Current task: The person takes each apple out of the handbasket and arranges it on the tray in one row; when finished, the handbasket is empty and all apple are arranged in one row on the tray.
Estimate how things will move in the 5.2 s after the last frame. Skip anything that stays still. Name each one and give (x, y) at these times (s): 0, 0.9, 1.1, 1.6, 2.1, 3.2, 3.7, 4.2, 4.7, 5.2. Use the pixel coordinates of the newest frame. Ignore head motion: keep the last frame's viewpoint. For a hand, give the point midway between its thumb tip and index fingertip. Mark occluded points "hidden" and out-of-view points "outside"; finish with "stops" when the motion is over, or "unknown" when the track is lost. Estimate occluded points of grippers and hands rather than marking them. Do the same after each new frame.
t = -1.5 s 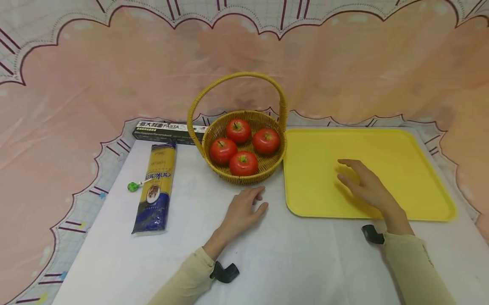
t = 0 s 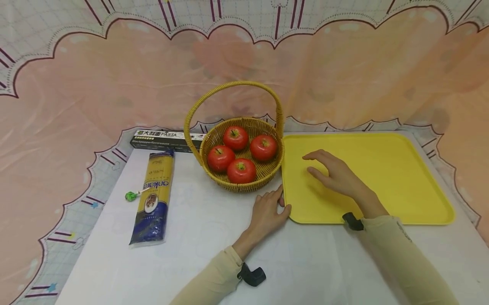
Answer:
red apple: (264, 148) (264, 148) (264, 148) (264, 148) (260, 148) (257, 150) (259, 149) (266, 153) (279, 154) (292, 150)
right hand: (301, 166) (267, 154) (259, 151) (251, 153) (251, 153) (246, 154) (248, 151) (259, 155) (272, 155) (283, 150)

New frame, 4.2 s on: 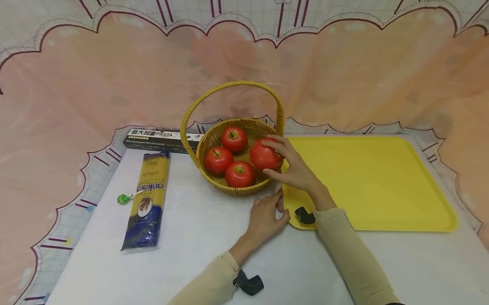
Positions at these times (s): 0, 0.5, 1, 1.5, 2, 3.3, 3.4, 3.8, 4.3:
red apple: (266, 156) (280, 158) (293, 154) (297, 153) (302, 154) (307, 158) stops
right hand: (258, 158) (272, 159) (284, 153) (287, 151) (290, 152) (294, 156) stops

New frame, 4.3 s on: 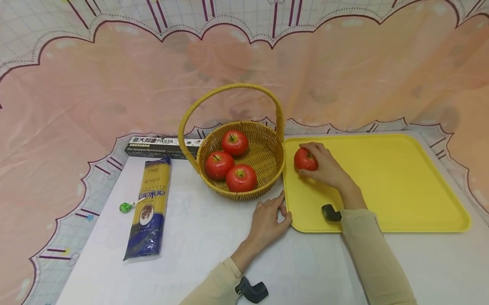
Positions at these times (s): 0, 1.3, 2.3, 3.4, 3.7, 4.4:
left hand: (282, 202) (281, 202) (282, 202) (282, 207) (281, 205) (281, 212)
right hand: (294, 159) (292, 154) (278, 157) (249, 173) (241, 173) (225, 182)

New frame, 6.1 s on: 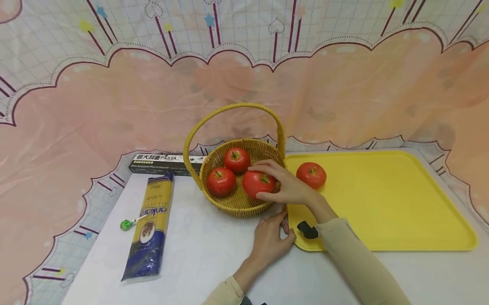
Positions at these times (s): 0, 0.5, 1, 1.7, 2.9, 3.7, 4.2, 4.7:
red apple: (259, 184) (266, 182) (279, 178) (286, 173) (308, 163) (324, 161) (333, 161) (339, 163)
right hand: (248, 183) (256, 182) (269, 177) (274, 173) (296, 160) (311, 157) (319, 156) (325, 158)

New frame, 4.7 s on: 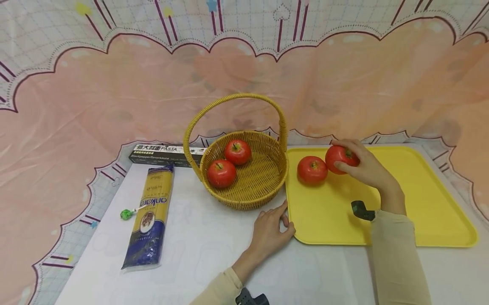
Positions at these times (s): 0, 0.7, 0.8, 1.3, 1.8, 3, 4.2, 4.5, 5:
red apple: (342, 158) (343, 167) stops
right hand: (327, 153) (329, 162) (329, 163) (327, 165) (325, 156) (284, 164) (255, 163) (250, 162) (241, 162)

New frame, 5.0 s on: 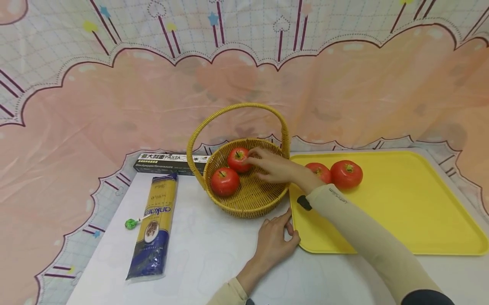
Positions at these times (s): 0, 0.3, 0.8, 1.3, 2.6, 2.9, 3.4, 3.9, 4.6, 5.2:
red apple: (241, 159) (241, 159) (240, 160) (242, 160) (247, 160) (248, 160) (254, 163) (260, 167) (278, 166) (288, 168)
right hand: (244, 169) (240, 168) (234, 167) (232, 169) (237, 165) (238, 165) (244, 168) (250, 172) (269, 171) (279, 170)

